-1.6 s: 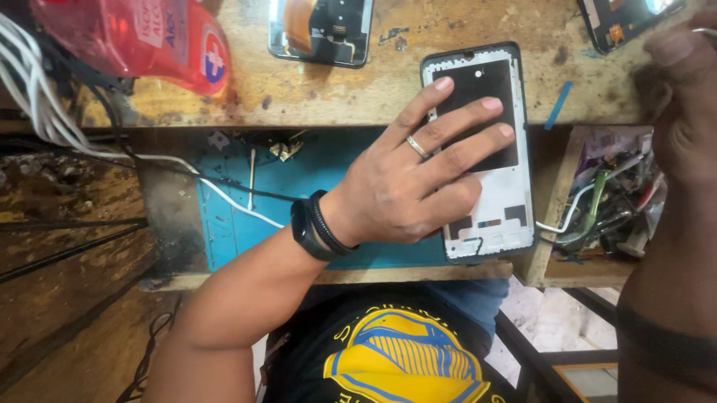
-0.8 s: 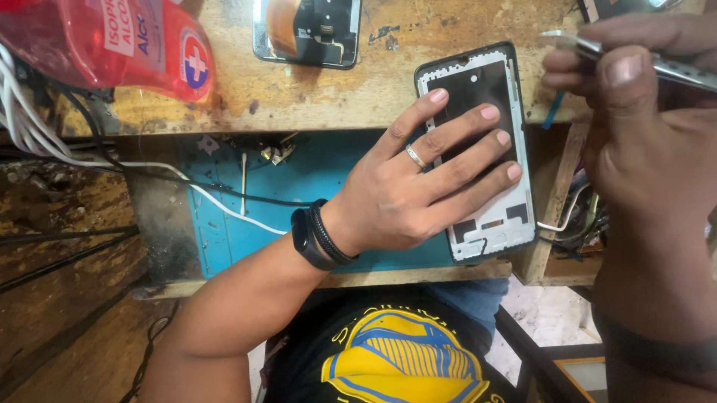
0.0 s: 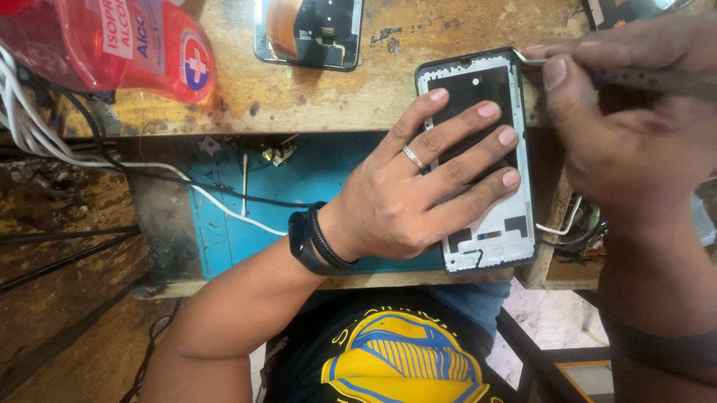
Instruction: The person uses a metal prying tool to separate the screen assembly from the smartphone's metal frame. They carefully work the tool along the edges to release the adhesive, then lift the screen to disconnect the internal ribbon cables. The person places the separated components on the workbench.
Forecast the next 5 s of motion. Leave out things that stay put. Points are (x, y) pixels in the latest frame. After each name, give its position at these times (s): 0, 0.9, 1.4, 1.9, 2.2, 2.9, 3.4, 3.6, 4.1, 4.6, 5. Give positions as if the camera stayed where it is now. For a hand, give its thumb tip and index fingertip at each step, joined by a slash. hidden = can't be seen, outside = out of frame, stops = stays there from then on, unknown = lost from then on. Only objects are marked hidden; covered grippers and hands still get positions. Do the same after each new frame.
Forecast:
smartphone metal frame: (475, 160) (474, 167) (468, 163) (464, 162) (463, 161) (469, 163) (467, 161) (466, 163) (470, 163) (469, 168) (489, 179)
metal tweezers used for prying: (633, 78) (605, 30) (567, 41) (558, 39) (548, 42) (541, 40) (525, 21) (529, 16) (541, 14) (642, 9) (639, 32)
left hand: (473, 199)/(502, 171) (467, 202)/(490, 179) (464, 202)/(482, 173) (460, 198)/(486, 167) (458, 202)/(481, 169) (462, 204)/(489, 166) (465, 202)/(488, 166) (462, 200)/(489, 167) (464, 201)/(492, 169) (462, 203)/(490, 183) (471, 205)/(503, 208)
right hand: (551, 60)/(552, 58) (569, 47)/(569, 24) (517, 56)/(523, 35) (502, 55)/(508, 39) (492, 53)/(502, 44) (484, 48)/(497, 46) (481, 47)/(479, 35) (482, 46)/(483, 31) (492, 43)/(500, 37) (608, 29)/(589, 33) (627, 40)/(591, 53)

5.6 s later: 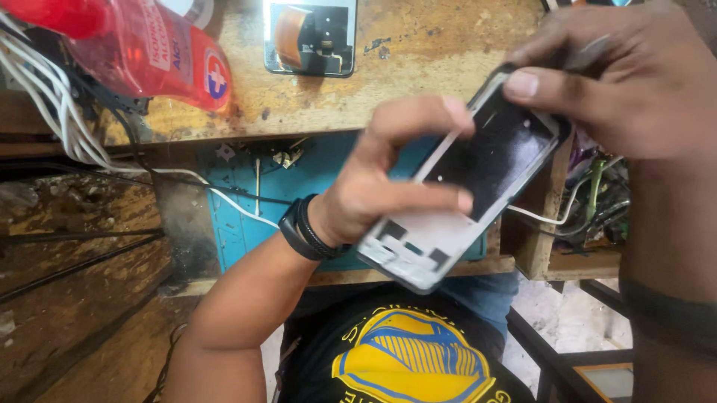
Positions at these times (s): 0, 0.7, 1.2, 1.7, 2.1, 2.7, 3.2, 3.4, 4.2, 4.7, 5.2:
smartphone metal frame: (465, 179) (403, 119) (408, 139) (409, 145) (407, 146) (405, 146) (408, 144) (410, 143) (405, 139) (415, 142) (420, 141)
metal tweezers used for prying: (585, 56) (597, 84) (615, 88) (601, 132) (598, 127) (584, 96) (551, 97) (527, 98) (451, 105) (452, 110) (410, 107)
small blue strip: (518, 89) (518, 89) (518, 89) (518, 89) (518, 89) (502, 69) (457, 83) (449, 79) hidden hidden hidden
left hand: (452, 207)/(465, 191) (434, 164)/(436, 114) (433, 166)/(440, 153) (431, 157)/(453, 154) (431, 155)/(458, 147) (425, 154)/(459, 148) (431, 155)/(458, 144) (431, 154)/(458, 142) (428, 159)/(440, 137) (437, 155)/(448, 137) (440, 167)/(452, 147)
right hand: (518, 81)/(518, 63) (545, 97)/(546, 88) (592, 96)/(607, 82) (546, 124)/(577, 117) (539, 120)/(572, 108) (545, 107)/(553, 89) (497, 107)/(509, 92) (478, 112)/(489, 94) (410, 115)/(421, 97) (399, 120)/(412, 103) (359, 110)/(375, 102)

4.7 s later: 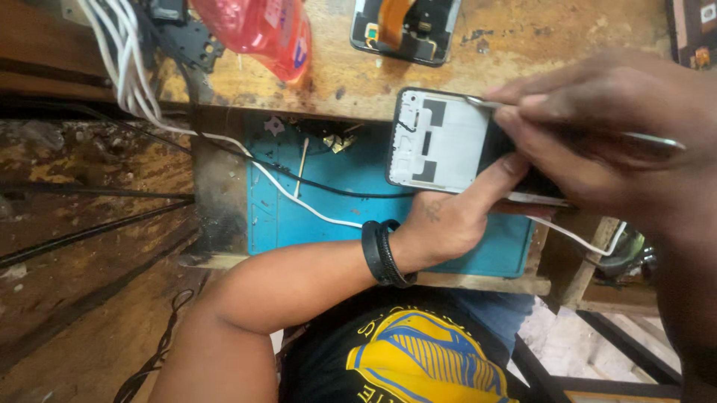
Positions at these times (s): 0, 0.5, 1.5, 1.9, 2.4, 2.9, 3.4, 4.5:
smartphone metal frame: (488, 147) (494, 147) (534, 184) (534, 204) (523, 193) (523, 202) (522, 198) (520, 196)
metal tweezers used for prying: (575, 123) (526, 111) hidden hidden (642, 135) (664, 150) (695, 171) (683, 120)
small blue strip: hidden hidden (585, 102) (585, 102) (574, 98) (652, 57) (652, 57) hidden
left hand: (512, 166)/(526, 148) (509, 178)/(528, 160) (547, 202)/(557, 189) (550, 217)/(575, 196) (530, 174)/(560, 177) (526, 167)/(560, 159) stops
right hand: (502, 122)/(530, 107) (463, 103)/(489, 98) outside outside (617, 118)/(643, 105) (708, 110)/(701, 107) (635, 150)/(678, 144) (616, 124)/(650, 117)

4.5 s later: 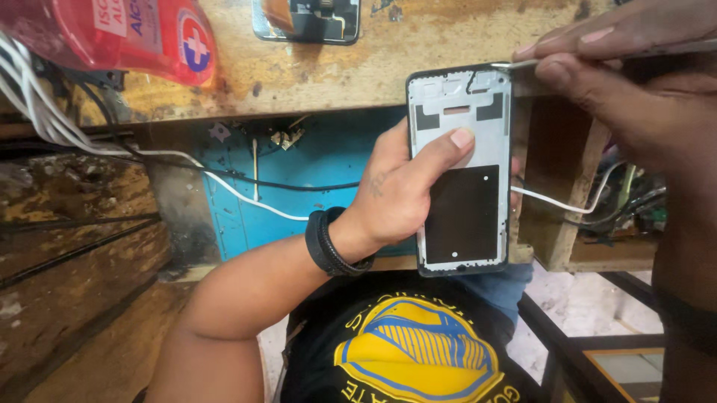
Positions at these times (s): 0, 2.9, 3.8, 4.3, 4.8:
smartphone metal frame: (460, 170) (470, 159) stops
metal tweezers used for prying: (616, 56) hidden (463, 53) (470, 57) (449, 54)
left hand: (461, 138)/(496, 125) (475, 131)/(480, 127) stops
right hand: (550, 73)/(579, 60) (525, 20)/(519, 25) (463, 83)/(477, 58) (461, 84)/(457, 61) (457, 78)/(454, 55)

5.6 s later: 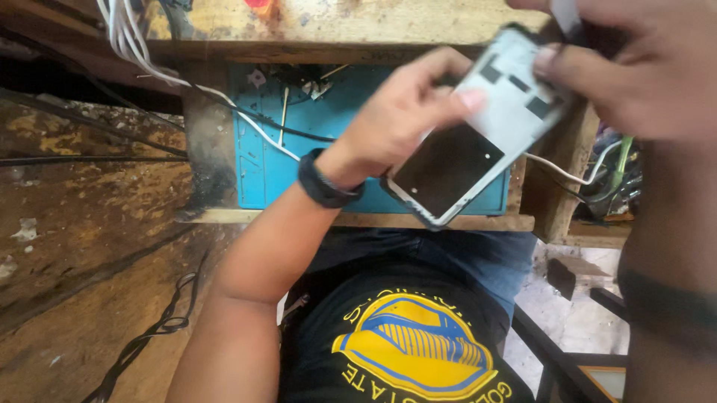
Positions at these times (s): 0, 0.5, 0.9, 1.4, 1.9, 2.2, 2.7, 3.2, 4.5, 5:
smartphone metal frame: (479, 127) (433, 75) (447, 69) (437, 67) (436, 69) (436, 69) (439, 70) (439, 67) (449, 69) (468, 85)
metal tweezers used for prying: (567, 19) (593, 58) (616, 56) (645, 53) (641, 51) (619, 40) (612, 31) (532, 21) outside (501, 59)
left hand: (475, 86)/(490, 80) (441, 95)/(460, 80) (455, 72)/(475, 65) (447, 70)/(471, 61) (444, 71)/(464, 58) (445, 71)/(465, 60) (447, 70)/(468, 59) (450, 71)/(468, 67) (460, 81)/(473, 66) (487, 103)/(489, 96)
right hand: (547, 63)/(542, 31) (541, 98)/(565, 60) (698, 42)/(661, 44) (590, 72)/(621, 51) (593, 68)/(608, 62) (565, 56)/(584, 49) (540, 58)/(563, 48) (487, 29)/(516, 19) outside (553, 55)/(555, 27)

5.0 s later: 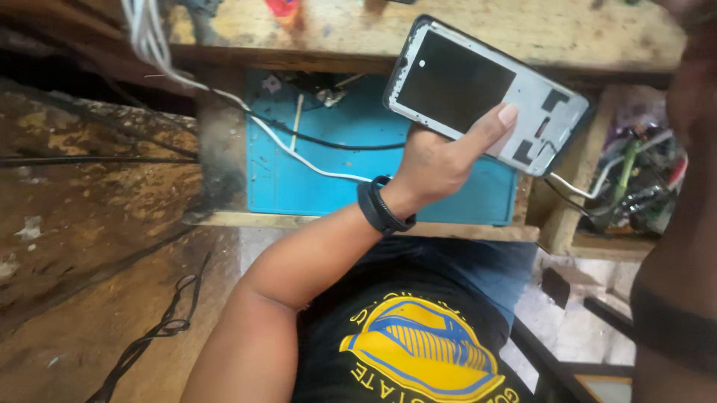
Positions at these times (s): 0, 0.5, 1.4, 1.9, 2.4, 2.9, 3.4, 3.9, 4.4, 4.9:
smartphone metal frame: (487, 96) (506, 122) (522, 127) (531, 137) (527, 140) (524, 135) (497, 96) (489, 84) (486, 80) (483, 79)
metal tweezers used for prying: (523, 72) (615, 136) (608, 155) (627, 159) (616, 172) (613, 158) (604, 153) (671, 52) (667, 38) (586, 37)
left hand: (507, 115)/(506, 108) (476, 101)/(487, 143) (500, 144)/(499, 72) (505, 140)/(508, 74) (484, 102)/(485, 91) (452, 95)/(443, 113) (435, 111)/(453, 109) (441, 79)/(448, 68) (441, 71)/(449, 65) (437, 69)/(446, 64)
right hand: (570, 71)/(572, 43) (523, 154)/(553, 118) (543, 145)/(560, 142) (561, 156)/(577, 154) (544, 164)/(566, 163) (558, 148)/(562, 150) (580, 148)/(568, 149) (692, 65)/(651, 69) (639, 62)/(624, 60) (619, 53)/(614, 86)

